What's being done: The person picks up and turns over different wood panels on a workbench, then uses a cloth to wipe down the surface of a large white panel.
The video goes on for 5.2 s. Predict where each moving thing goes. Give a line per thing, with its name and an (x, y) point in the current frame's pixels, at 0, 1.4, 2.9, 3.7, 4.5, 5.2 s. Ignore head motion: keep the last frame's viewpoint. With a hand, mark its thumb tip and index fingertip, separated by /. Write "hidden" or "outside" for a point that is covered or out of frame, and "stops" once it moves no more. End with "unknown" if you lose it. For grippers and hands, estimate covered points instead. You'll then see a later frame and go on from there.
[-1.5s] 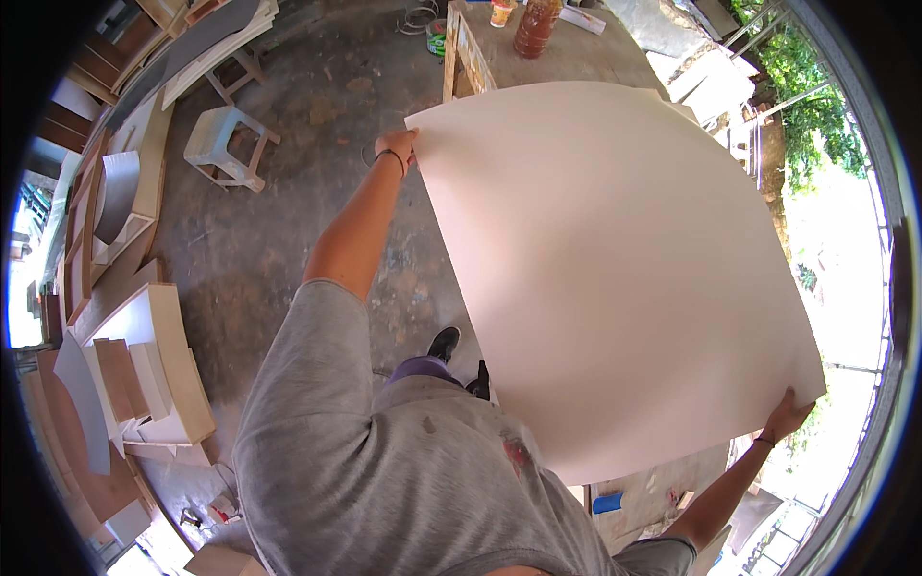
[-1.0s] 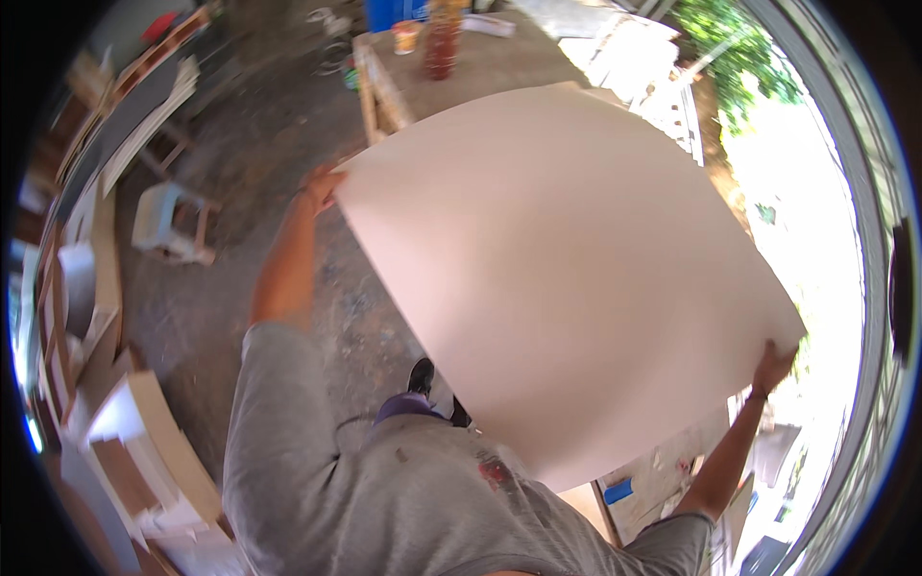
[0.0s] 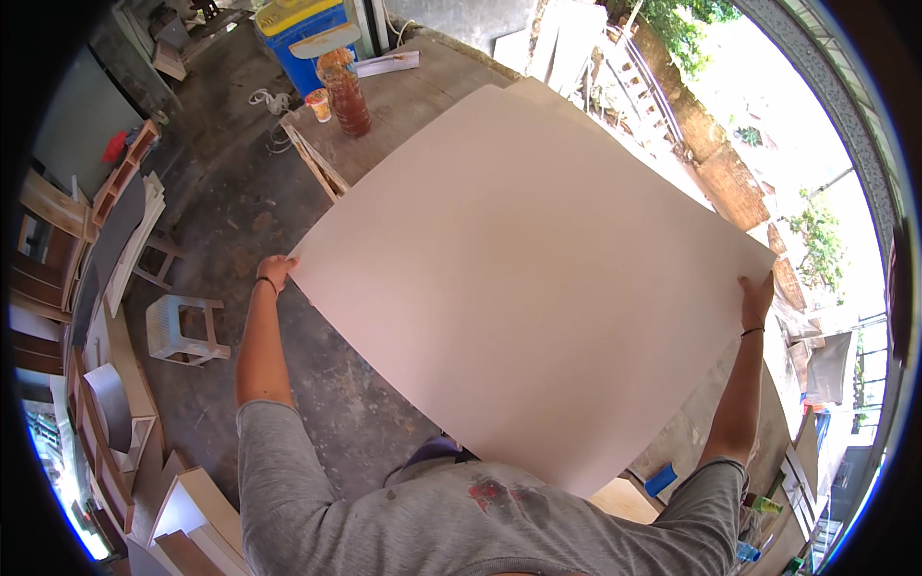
left hand: (297, 260)/(293, 264) (368, 183)/(353, 187) (441, 121)/(427, 126) (446, 123)/(430, 123) (423, 119)/(406, 123) (467, 177)/(450, 153)
right hand: (742, 275)/(753, 265) (737, 278)/(744, 264) (722, 292)/(727, 281) (706, 300)/(707, 292) (695, 294)/(705, 298) (661, 273)/(688, 275)

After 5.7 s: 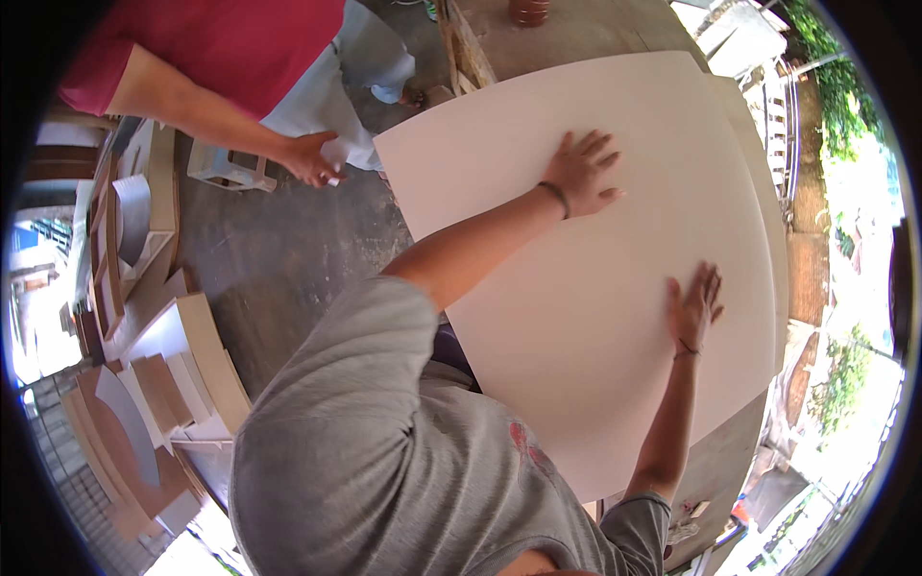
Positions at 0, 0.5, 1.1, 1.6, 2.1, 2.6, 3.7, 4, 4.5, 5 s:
left hand: (618, 193)/(615, 152) (481, 197)/(471, 153) (486, 193)/(476, 153) (483, 180)/(469, 138) (526, 310)/(535, 260) (486, 253)/(483, 207) (437, 217)/(437, 221) (434, 215)/(440, 226) (420, 157)/(412, 138) (412, 145)/(414, 140)
right hand: (671, 280)/(708, 265) (624, 195)/(670, 187) (694, 368)/(707, 397) (638, 395)/(669, 403) (568, 407)/(607, 405) (574, 446)/(604, 459) (451, 230)/(501, 203) (478, 291)/(515, 263) (581, 281)/(628, 280) (417, 128)/(440, 95)

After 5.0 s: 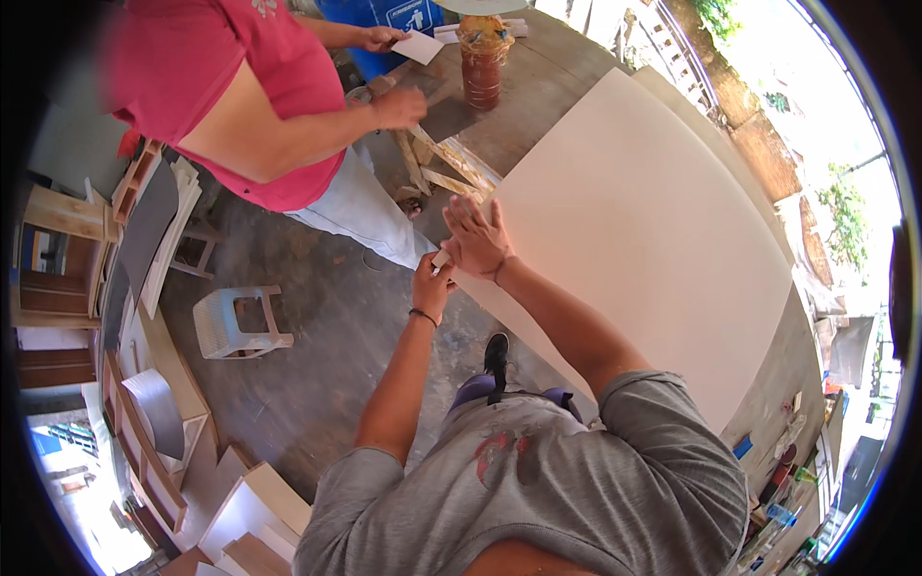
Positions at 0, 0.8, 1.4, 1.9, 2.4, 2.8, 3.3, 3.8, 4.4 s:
large white panel: (634, 238) (634, 238) (634, 238) (634, 238) (634, 238) (634, 238) (634, 238) (634, 272) (638, 254)
left hand: (450, 263)/(445, 258) (475, 235)/(451, 222) (458, 244)/(432, 234) (448, 234)/(421, 227) (437, 220)/(410, 216) (447, 211)/(417, 211) (468, 208)/(425, 203) (481, 192)/(446, 186) (505, 212)/(490, 179)
right hand: (450, 248)/(453, 210) (527, 213)/(529, 177) (577, 91)/(596, 77) (729, 209)/(748, 211) (762, 274)/(778, 287) (711, 386)/(729, 398) (703, 385)/(723, 396) (703, 418)/(698, 436) (650, 352)/(687, 353)

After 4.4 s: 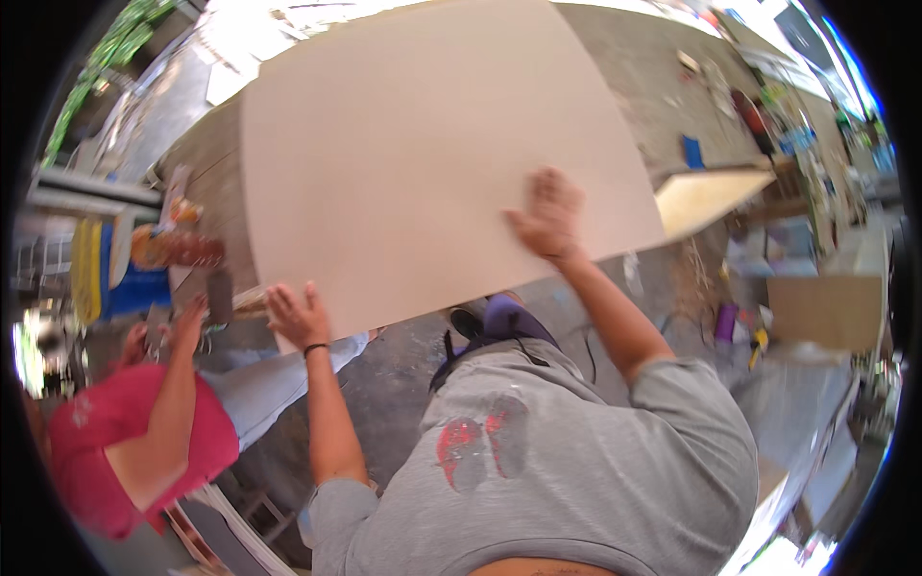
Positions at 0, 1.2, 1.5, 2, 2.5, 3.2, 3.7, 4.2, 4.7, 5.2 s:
left hand: (307, 288)/(275, 287) (292, 342)/(288, 341) (294, 346)/(292, 341) (292, 342)/(288, 337) (308, 332)/(308, 328) (366, 287)/(334, 310) (442, 260)/(404, 251) (603, 257)/(595, 221) (583, 272)/(583, 237) (588, 272)/(584, 235)
right hand: (504, 215)/(531, 173) (368, 294)/(346, 256) (343, 343)/(316, 292) (344, 361)/(317, 309) (388, 365)/(353, 320) (539, 208)/(549, 164) (658, 210)/(670, 195) (707, 204)/(710, 204) (703, 104)/(716, 99) (733, 91)/(725, 89)

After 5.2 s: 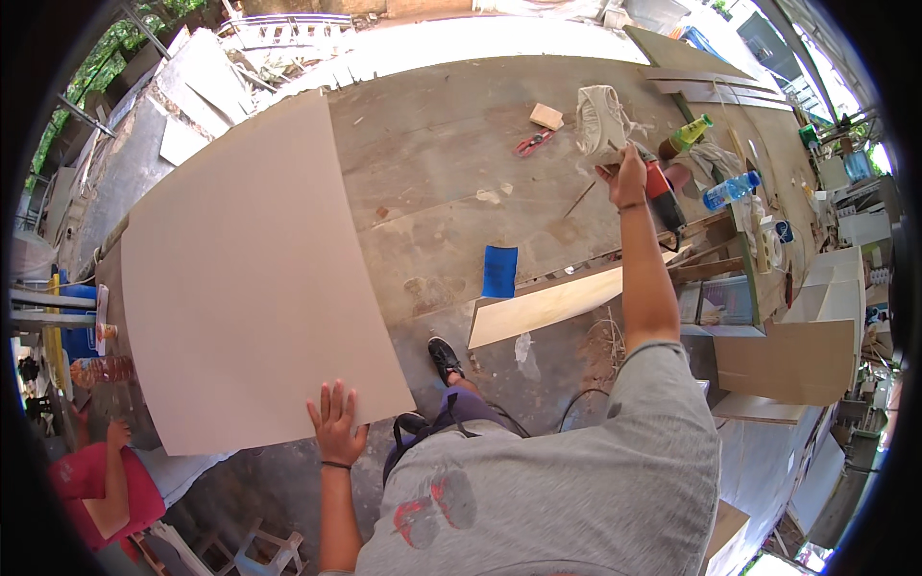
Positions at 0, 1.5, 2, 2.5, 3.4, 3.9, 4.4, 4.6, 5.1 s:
white cloth rag: (601, 121) (343, 518) (343, 505) (294, 357) (361, 357) (385, 443) (376, 381) (333, 389) (290, 386)
left hand: (363, 422)/(353, 389) (351, 531)/(330, 526) (341, 518)/(345, 492) (352, 442)/(365, 422) (350, 394)/(379, 377) (333, 400)/(373, 385) (268, 445)/(287, 410) (274, 449)/(293, 408) (249, 463)/(263, 418)
right hand: (622, 150)/(613, 147) (349, 534)/(329, 519) (356, 528)/(329, 512) (318, 385)/(291, 362) (376, 378)/(361, 352) (393, 456)/(374, 430) (386, 399)/(361, 407) (342, 402)/(323, 413) (293, 403)/(275, 414)

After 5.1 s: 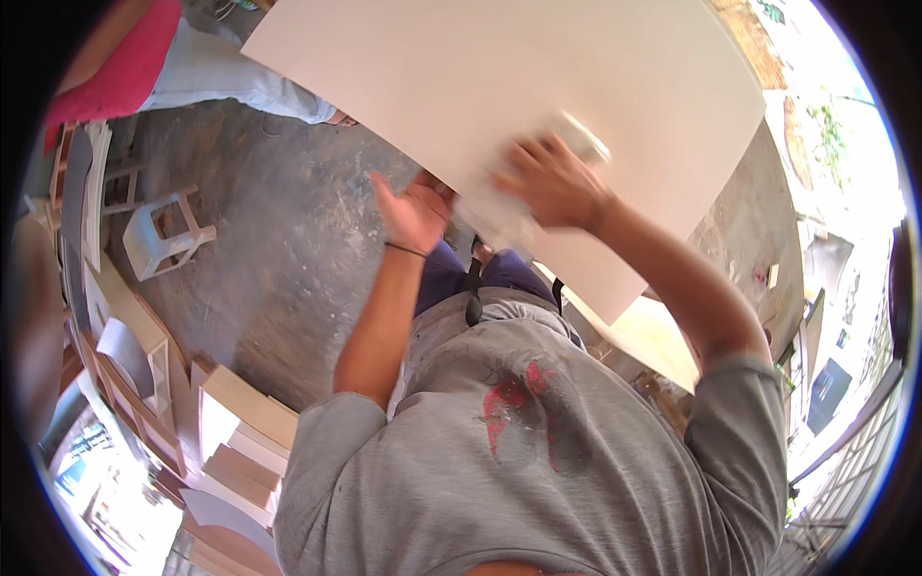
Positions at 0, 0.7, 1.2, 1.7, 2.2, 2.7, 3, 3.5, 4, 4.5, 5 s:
white cloth rag: (536, 176) (483, 129) (382, 66) (392, 64) (373, 31) (373, 34) (374, 33) (372, 34) (374, 33) (397, 44) (366, 52)
left hand: (368, 170)/(443, 149) (333, 117)/(387, 93) (362, 110)/(386, 87) (331, 97)/(348, 82) (338, 75)/(340, 74) (323, 79)/(327, 82) (319, 81)/(320, 83) (323, 82)/(322, 82) (322, 95)/(326, 98) (329, 131)/(328, 120) (285, 63)/(323, 31)
right hand: (532, 196)/(500, 179) (491, 148)/(456, 137) (398, 68)/(360, 65) (411, 61)/(366, 55) (394, 32)/(359, 21) (391, 36)/(358, 22) (391, 38)/(358, 22) (389, 35)/(355, 23) (391, 36)/(358, 20) (421, 48)/(383, 34) (386, 53)/(351, 44)

